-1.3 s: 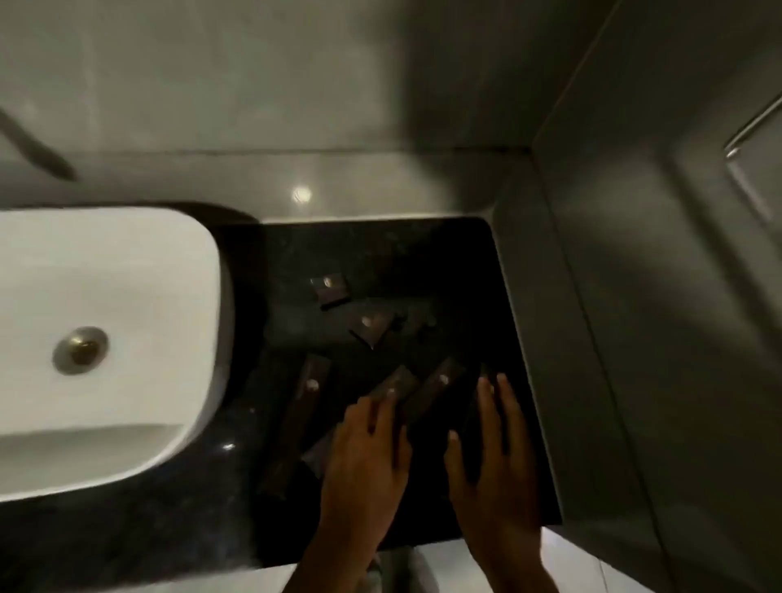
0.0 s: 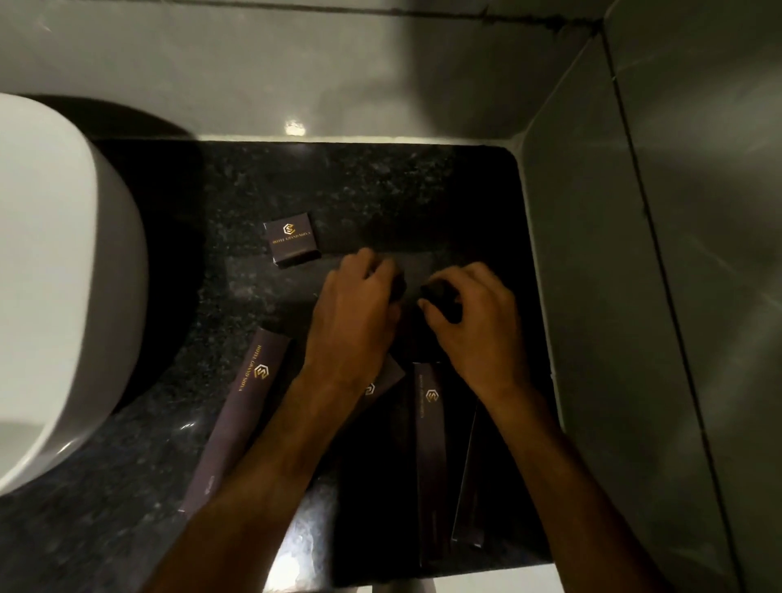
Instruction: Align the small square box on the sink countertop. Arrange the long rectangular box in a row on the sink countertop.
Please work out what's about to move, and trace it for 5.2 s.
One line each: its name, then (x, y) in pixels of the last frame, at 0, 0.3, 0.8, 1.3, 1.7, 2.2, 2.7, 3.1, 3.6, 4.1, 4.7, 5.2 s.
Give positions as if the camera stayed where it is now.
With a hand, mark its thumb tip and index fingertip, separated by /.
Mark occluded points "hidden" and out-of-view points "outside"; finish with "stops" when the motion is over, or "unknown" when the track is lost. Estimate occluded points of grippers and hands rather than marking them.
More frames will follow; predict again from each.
small square brown box: (291, 238) (291, 238) (293, 237) (282, 278) stops
small square brown box: (337, 295) (337, 295) (341, 296) (341, 278) (336, 281) stops
long brown comb box: (236, 419) (236, 419) (236, 419) (236, 419) (236, 419) (249, 473) (271, 463) stops
long brown comb box: (367, 396) (367, 396) (367, 396) (367, 396) (367, 396) (343, 468) (351, 454) (345, 456) (338, 463) stops
long narrow brown box: (431, 455) (431, 455) (431, 455) (431, 455) (431, 455) (431, 455) (431, 455) (431, 455) (431, 455) (429, 447) (415, 449) (416, 451)
long narrow brown box: (474, 471) (474, 471) (474, 471) (474, 471) (474, 471) (474, 471) (474, 471) (474, 471) (474, 471) (482, 455) (469, 456) (470, 457)
small green bottle: (397, 291) (417, 301) hidden hidden hidden (415, 304) stops
left hand: (397, 299)/(395, 268) (425, 317)/(415, 271) (301, 275)/(279, 208) (273, 314)/(269, 244) (261, 314)/(245, 241) (248, 535)/(253, 455) (263, 511)/(269, 435) (262, 508)/(265, 438) (253, 509)/(250, 443) (460, 523)/(442, 426) (441, 522)/(424, 428) (437, 525)/(421, 431)
right hand: (423, 302)/(432, 282) (436, 320)/(457, 267) (350, 320)/(314, 260) (339, 304)/(341, 250) (327, 306)/(354, 245) (316, 559)/(319, 478) (342, 496)/(348, 425) (338, 498)/(347, 430) (369, 504)/(383, 432) (480, 499)/(495, 431) (474, 502)/(480, 434) (473, 503)/(482, 435)

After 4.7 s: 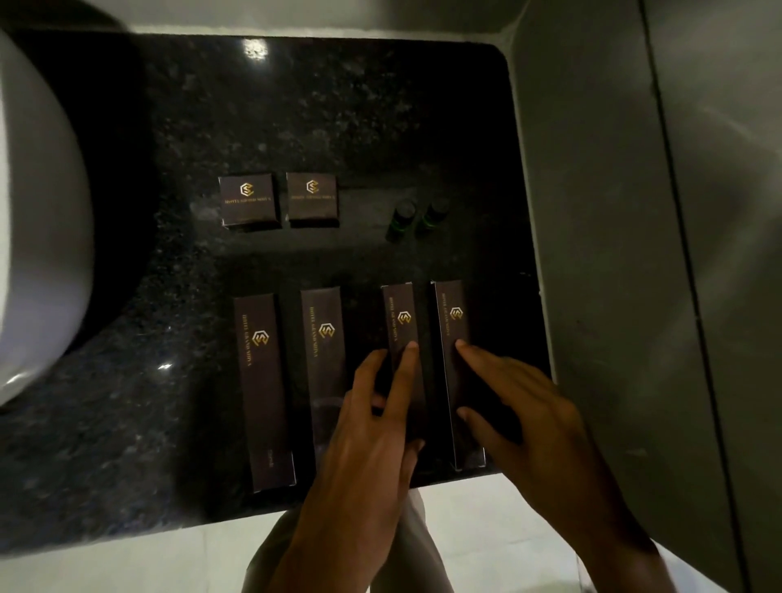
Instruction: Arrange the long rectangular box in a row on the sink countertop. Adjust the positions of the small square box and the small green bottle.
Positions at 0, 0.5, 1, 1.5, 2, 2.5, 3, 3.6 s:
small square brown box: (248, 199) (248, 199) (248, 199) (248, 199) (248, 222) stops
small square brown box: (313, 197) (313, 197) (313, 197) (309, 196) (314, 217) stops
left hand: (433, 434)/(413, 343) (429, 437)/(410, 346) (431, 436)/(408, 350) (237, 243)/(204, 143) (242, 260)/(231, 189) (241, 260)/(229, 189) (268, 240)/(228, 155) (396, 229)/(393, 205)
right hand: (465, 415)/(470, 351) (464, 416)/(472, 352) (466, 420)/(474, 350) (296, 231)/(301, 137) (315, 246)/(306, 185) (319, 251)/(308, 189) (431, 182)/(473, 81) (430, 232)/(438, 203)

